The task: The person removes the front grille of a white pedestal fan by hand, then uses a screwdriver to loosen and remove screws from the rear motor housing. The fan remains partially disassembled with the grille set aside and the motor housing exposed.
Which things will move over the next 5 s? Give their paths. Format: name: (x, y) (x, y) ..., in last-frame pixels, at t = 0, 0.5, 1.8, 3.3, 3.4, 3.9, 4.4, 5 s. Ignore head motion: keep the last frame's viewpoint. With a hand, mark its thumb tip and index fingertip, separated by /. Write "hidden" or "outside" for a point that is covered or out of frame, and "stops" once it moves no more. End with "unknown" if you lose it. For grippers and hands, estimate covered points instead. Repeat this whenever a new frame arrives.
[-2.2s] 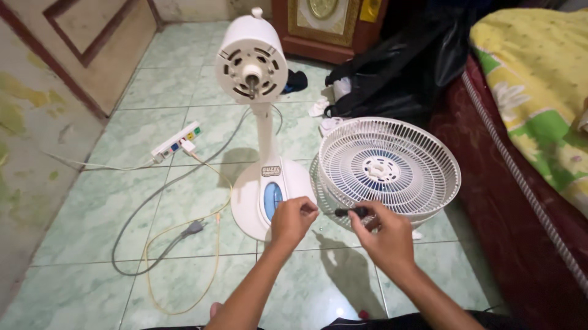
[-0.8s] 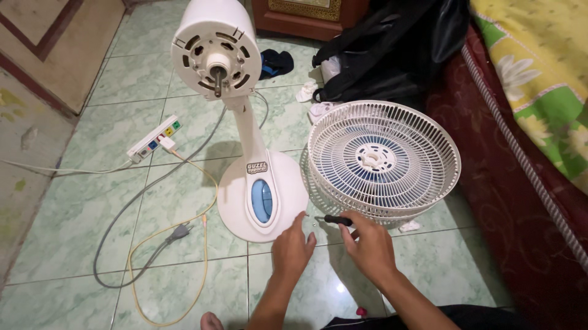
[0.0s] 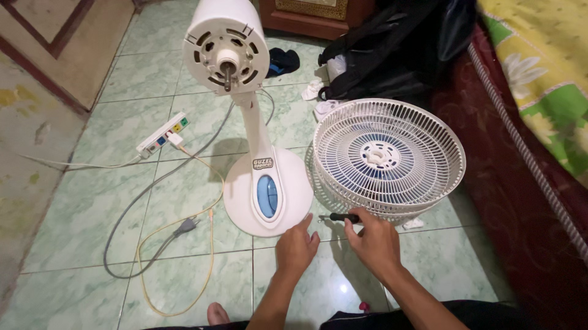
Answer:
black-handled screwdriver: (340, 217) (333, 207) (275, 86) (278, 79) stops
white pedestal fan body with motor housing: (227, 53) (227, 53) (234, 49) (237, 43) stops
left hand: (316, 235)/(310, 216) (306, 208)/(304, 209) (242, 98)/(223, 11) (273, 87)/(225, 10) (274, 86)/(224, 9) (277, 90)/(225, 11) (275, 94)/(224, 12) (273, 86)/(224, 9)
right hand: (346, 223)/(351, 213) (337, 216)/(345, 207) (280, 107)/(300, 98) (275, 86)/(300, 102) (274, 85)/(300, 102) (275, 88)/(303, 104) (275, 92)/(299, 93) (269, 81)/(298, 91)

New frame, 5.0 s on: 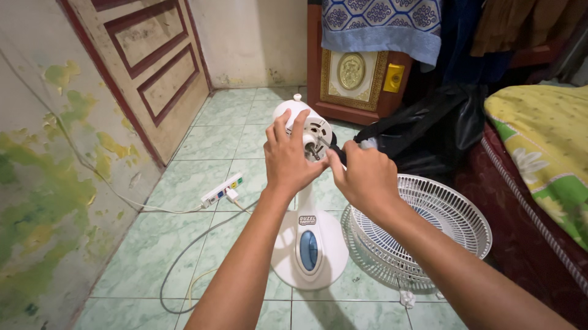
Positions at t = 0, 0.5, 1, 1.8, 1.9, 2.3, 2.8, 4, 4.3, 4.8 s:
right hand: (330, 154)/(348, 161) (333, 160)/(344, 151) (344, 151)/(352, 173) (333, 163)/(350, 165) (333, 164)/(350, 165) (330, 164)/(348, 168) (334, 158)/(348, 166) (337, 164)/(348, 153) (330, 159)/(348, 159) (336, 166)/(348, 164)

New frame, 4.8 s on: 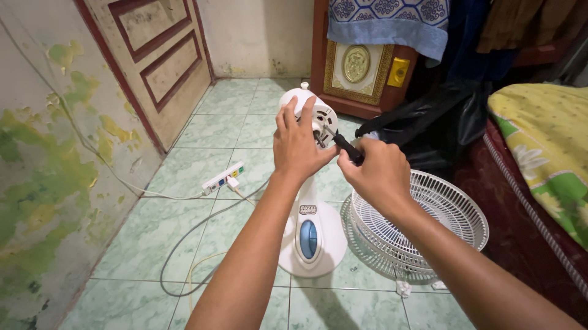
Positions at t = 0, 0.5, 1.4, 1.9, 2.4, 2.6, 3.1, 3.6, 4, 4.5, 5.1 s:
right hand: (342, 154)/(353, 153) (348, 138)/(356, 160) (352, 146)/(358, 163) (338, 157)/(352, 155) (345, 154)/(355, 151) (344, 152)/(358, 145) (348, 145)/(357, 151) (349, 140)/(356, 135) (343, 153)/(354, 132) (345, 139)/(353, 156) (341, 146)/(353, 158)

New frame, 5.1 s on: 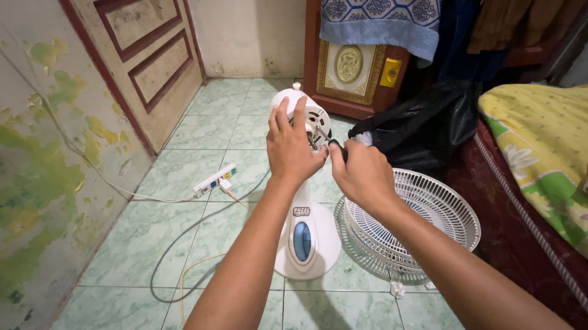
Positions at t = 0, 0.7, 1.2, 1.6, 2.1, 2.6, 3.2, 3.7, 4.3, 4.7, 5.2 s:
black-handled screwdriver: (333, 144) (334, 146) (338, 146) (337, 144) (338, 145) (341, 147) (340, 144) (341, 142) (343, 141) (343, 146) (352, 149)
white pedestal fan body with motor housing: (308, 115) (308, 115) (308, 116) (309, 115) (303, 113) (299, 112) (293, 108) (294, 108) (293, 108) (290, 108) (288, 112)
left hand: (324, 149)/(302, 97) (323, 147)/(302, 97) (321, 145)/(302, 98) (321, 146)/(302, 98) (314, 148)/(318, 122) (317, 135)/(319, 128) (315, 138)/(319, 126) (316, 133)/(320, 127) (315, 130)/(316, 127) (315, 127)/(315, 124) (327, 134)/(327, 132)
right hand: (333, 147)/(346, 159) (335, 150)/(347, 162) (340, 156)/(352, 149) (337, 148)/(348, 154) (337, 154)/(349, 149) (343, 157)/(355, 144) (339, 149)/(351, 149) (344, 153)/(354, 143) (350, 141)/(353, 146) (350, 143)/(354, 149) (358, 146)/(363, 155)

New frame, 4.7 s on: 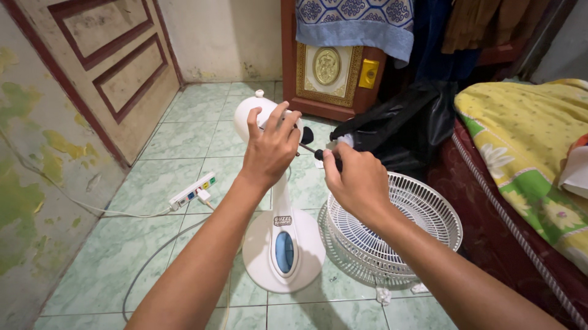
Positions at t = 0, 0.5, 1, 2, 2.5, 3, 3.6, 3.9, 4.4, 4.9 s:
black-handled screwdriver: (320, 155) (329, 158) (369, 209) (350, 279) (349, 280) (348, 276) (327, 231) (311, 174) (306, 170) (304, 168)
white pedestal fan body with motor housing: (266, 116) (263, 121) (271, 129) (271, 129) (271, 129) (271, 129) (271, 129) (271, 129) (278, 128) (277, 128)
small metal screw: hidden hidden hidden (325, 269) (329, 270) (329, 270) (333, 278) stops
left hand: (292, 136)/(291, 133) (304, 143)/(304, 141) (347, 211)/(343, 208) (326, 270)/(325, 271) (327, 273)/(331, 271) (325, 283)/(326, 270) (307, 218)/(307, 213) (281, 164)/(249, 131) (290, 157)/(267, 111) (288, 159)/(267, 112)
right hand: (327, 152)/(332, 158) (335, 155)/(341, 163) (366, 205)/(368, 209) (357, 283)/(359, 282) (356, 283)/(358, 283) (356, 281)/(357, 280) (328, 240)/(333, 233) (313, 182)/(317, 179) (305, 176)/(312, 174) (304, 172)/(310, 172)

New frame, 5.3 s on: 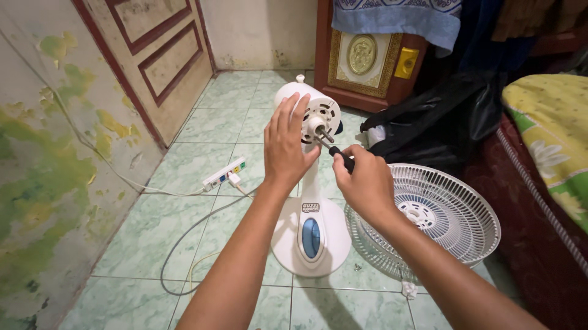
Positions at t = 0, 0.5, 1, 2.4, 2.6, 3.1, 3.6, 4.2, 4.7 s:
right hand: (336, 155)/(342, 157) (341, 145)/(341, 165) (335, 160)/(349, 162) (344, 152)/(346, 169) (339, 154)/(349, 158) (346, 150)/(350, 165) (340, 159)/(351, 151) (344, 162)/(353, 160) (347, 146)/(351, 174)

